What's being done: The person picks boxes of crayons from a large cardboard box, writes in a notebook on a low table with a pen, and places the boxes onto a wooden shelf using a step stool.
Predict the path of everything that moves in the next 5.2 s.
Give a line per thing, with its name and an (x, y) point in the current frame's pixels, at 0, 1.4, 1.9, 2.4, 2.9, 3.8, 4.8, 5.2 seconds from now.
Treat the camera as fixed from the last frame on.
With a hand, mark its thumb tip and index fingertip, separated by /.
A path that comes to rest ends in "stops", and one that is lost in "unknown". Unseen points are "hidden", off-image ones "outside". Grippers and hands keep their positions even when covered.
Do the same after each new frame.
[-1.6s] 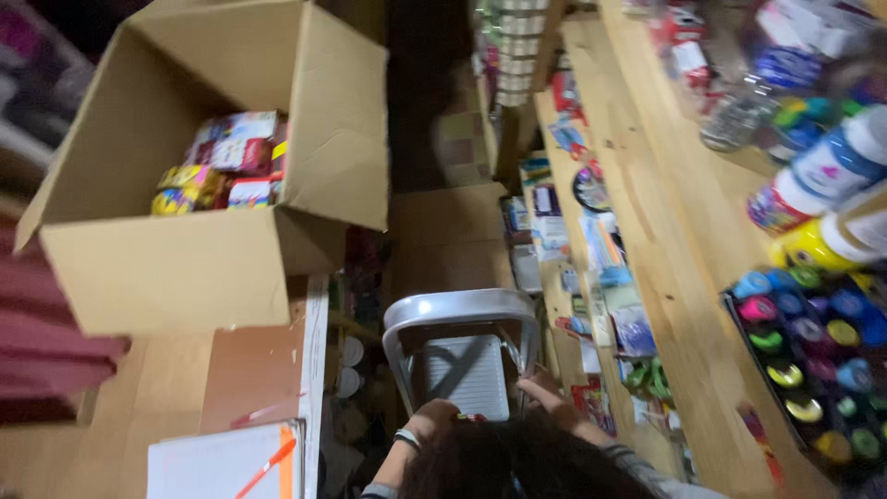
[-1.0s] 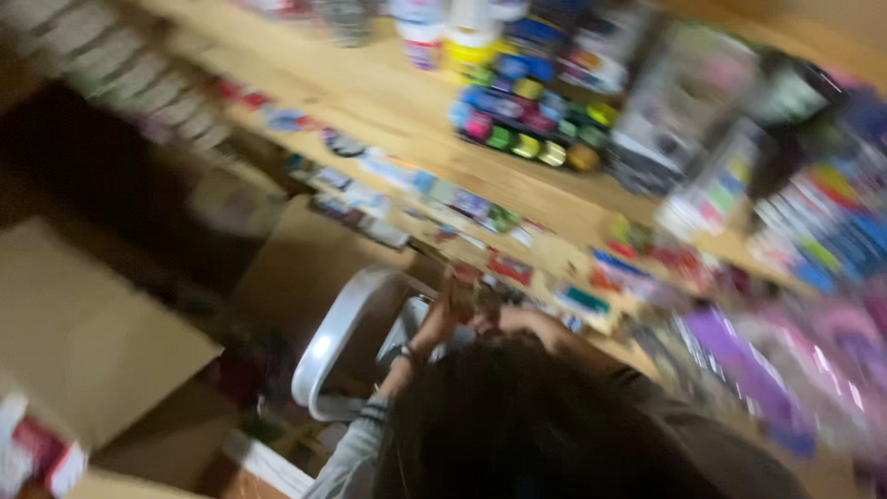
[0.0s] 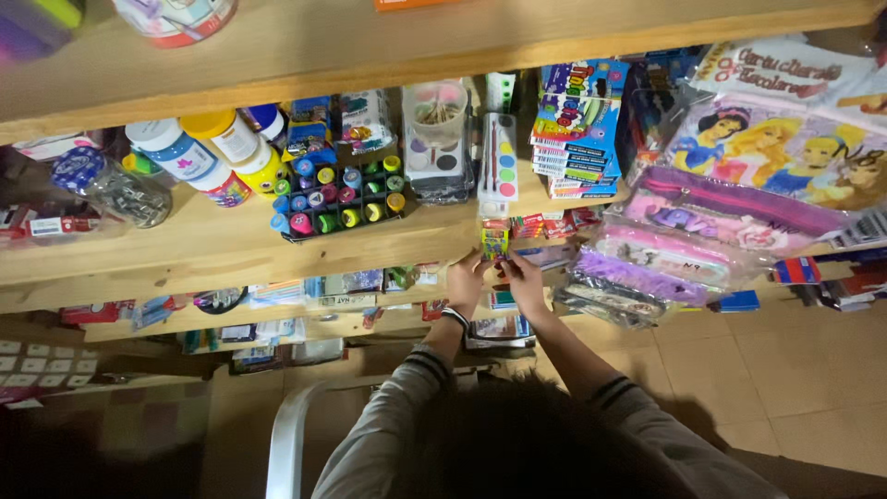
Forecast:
small green and red crayon box: (495, 240) (481, 226) (481, 226) (481, 226) (481, 226) (481, 226) (481, 226) hidden
grey metal step stool: (340, 430) (340, 430) (340, 430) (342, 492) (352, 494) (377, 475) (349, 458) (301, 457)
left hand: (494, 259)/(485, 246) (353, 248)/(370, 253) (340, 305)/(338, 302) outside outside outside outside outside
right hand: (499, 263)/(504, 246) (465, 289)/(463, 286) (388, 331)/(382, 325) (246, 487)/(227, 497) (235, 493)/(247, 475) (277, 466)/(238, 454) (272, 421)/(277, 419) (203, 421)/(209, 420)

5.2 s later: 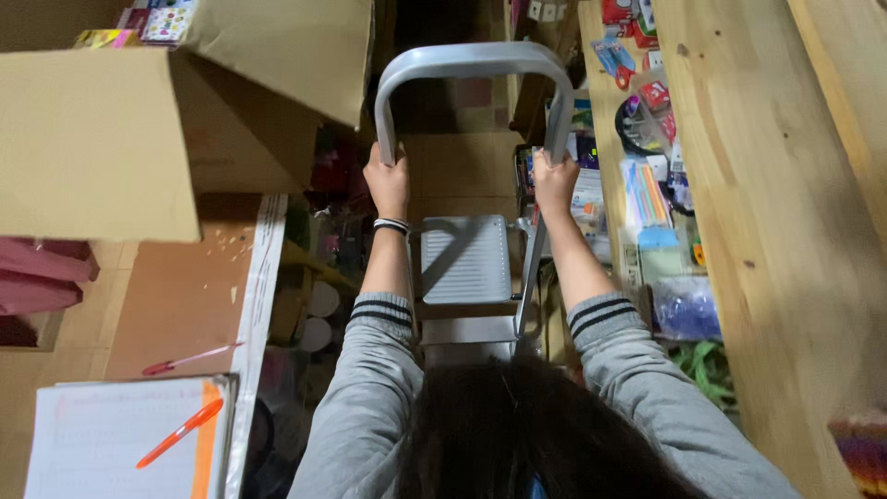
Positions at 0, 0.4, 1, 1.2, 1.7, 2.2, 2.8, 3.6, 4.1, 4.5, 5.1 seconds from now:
grey metal step stool: (466, 247) (471, 211) (474, 171) (471, 164) stops
yellow, blue and purple crayon box: (90, 80) (90, 80) (90, 80) (90, 80) (90, 80) (90, 80) (90, 80) (90, 80) (90, 80) (90, 80) (47, 97)
left hand: (396, 149)/(393, 156) (409, 86)/(410, 95) (418, 21)/(417, 28) (419, 6)/(416, 12) (422, 13)/(417, 4) (421, 32)/(411, 25) (431, 19)/(424, 13) outside outside outside/(63, 7) (79, 72)/(52, 92)
right hand: (539, 154)/(538, 160) (541, 96)/(542, 99) (544, 29)/(543, 35) (541, 10)/(540, 17) (536, 7)/(536, 14) (531, 25)/(531, 25) (525, 38)/(530, 33) outside outside outside (62, 70)/(36, 65)

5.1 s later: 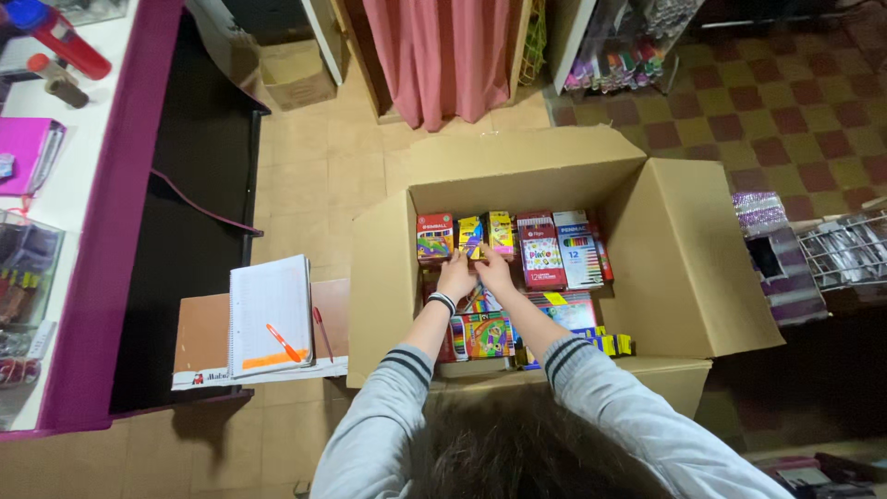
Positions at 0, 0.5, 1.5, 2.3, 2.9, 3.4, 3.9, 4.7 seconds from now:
yellow, blue and purple crayon box: (470, 236) (473, 235) (597, 318) outside outside outside outside (518, 453)
left hand: (477, 272)/(466, 251) (481, 256)/(473, 249) (610, 346)/(617, 293) outside outside outside outside (516, 470)/(522, 460)
right hand: (476, 260)/(479, 240) (478, 254)/(485, 240) (602, 359)/(633, 301) outside outside outside outside outside

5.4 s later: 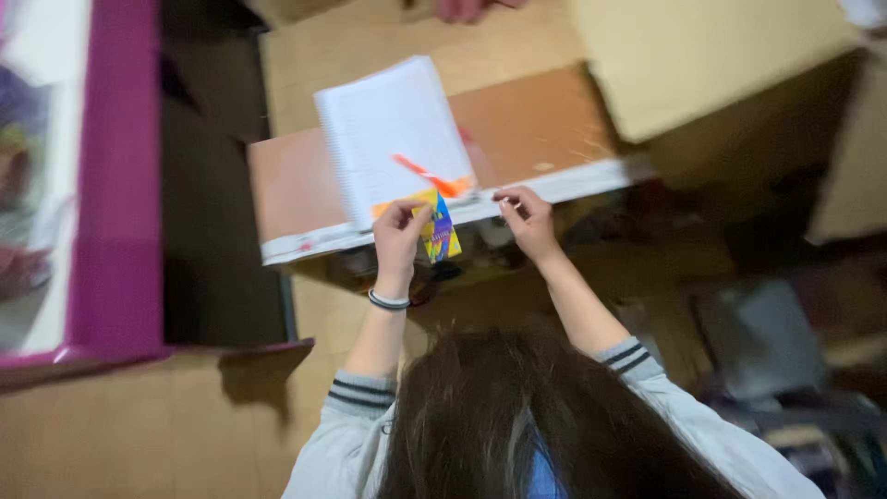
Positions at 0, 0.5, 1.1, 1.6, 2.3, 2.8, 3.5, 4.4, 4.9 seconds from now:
yellow, blue and purple crayon box: (437, 227) (318, 186) (301, 180) (296, 181) (291, 187) (291, 190) (300, 194) (288, 192) (288, 192)
orange highlighter pen: (424, 175) (408, 159) (413, 153) (420, 165) (446, 146) (434, 153) (428, 174) (395, 223) (395, 220)
orange highlighter cap: (445, 187) (429, 177) hidden hidden hidden hidden (405, 180) hidden hidden
left hand: (431, 204)/(424, 201) (327, 187)/(316, 164) (333, 215)/(311, 165) (311, 194)/(302, 164) (295, 176)/(298, 167) (290, 178)/(299, 170) (309, 182)/(306, 174) (362, 230)/(364, 247) (365, 224)/(360, 247)
right hand: (501, 200)/(496, 192) (409, 171)/(417, 167) (412, 166)/(417, 167) (415, 176)/(420, 180) (437, 166)/(436, 163) (427, 173)/(432, 169) (405, 173)/(407, 172) (354, 226)/(373, 233) (348, 215)/(369, 228)

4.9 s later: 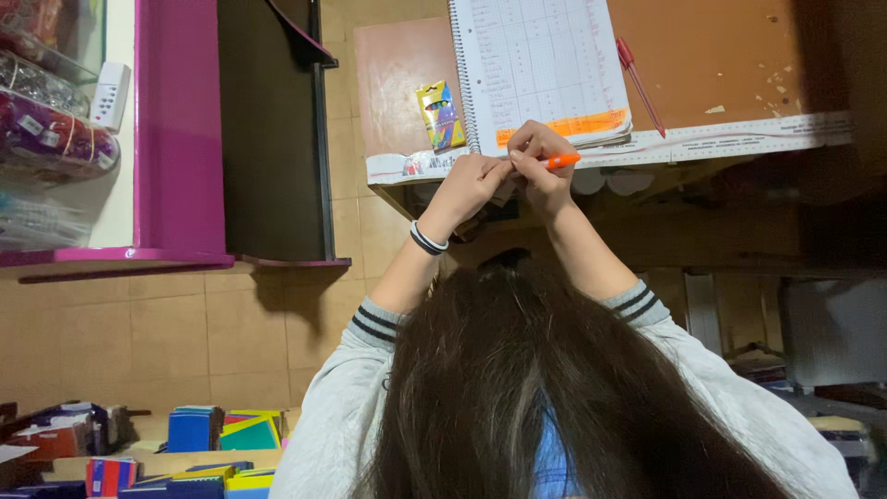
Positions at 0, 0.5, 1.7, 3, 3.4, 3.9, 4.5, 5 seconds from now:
orange highlighter pen: (549, 164) (675, 139) (542, 103) (661, 93) (669, 90) (574, 102) (544, 113) (628, 99)
orange highlighter cap: hidden (401, 142) (454, 146) stops
left hand: (511, 163)/(496, 190) (444, 134)/(415, 158) (477, 146)/(476, 128) stops
right hand: (511, 152)/(529, 171) (653, 118)/(662, 139) (513, 111)/(520, 109) (632, 90)/(642, 93) (643, 87)/(652, 93) (548, 108)/(550, 104) (519, 114)/(525, 118) (602, 103)/(605, 100)

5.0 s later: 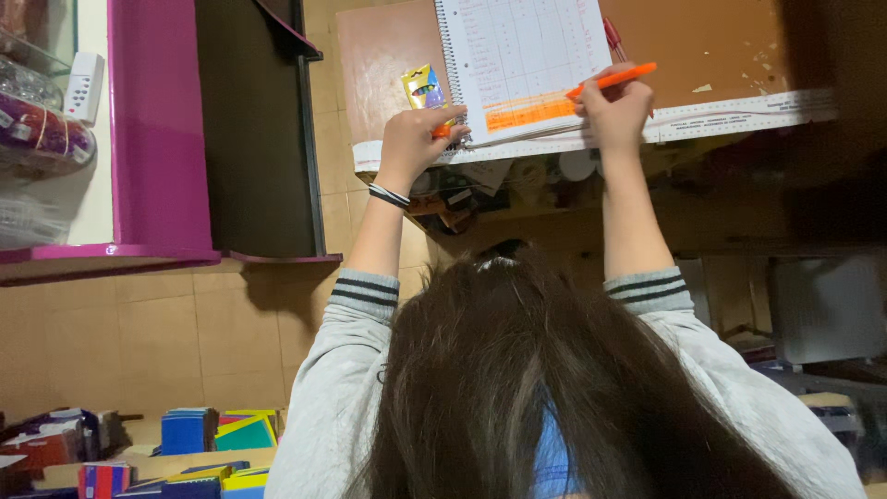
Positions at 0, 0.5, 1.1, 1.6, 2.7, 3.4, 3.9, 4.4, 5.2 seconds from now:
orange highlighter pen: (614, 79) (653, 74) (515, 97) (604, 83) (550, 89) (605, 77) (605, 80) (573, 89) (503, 122)
right hand: (588, 84)/(591, 81) (628, 74)/(633, 75) (494, 101)/(498, 105) (578, 88)/(578, 87) (526, 98)/(529, 97) (581, 79)/(585, 77) (579, 86)/(582, 81) (552, 91)/(555, 88) (483, 122)/(488, 115)

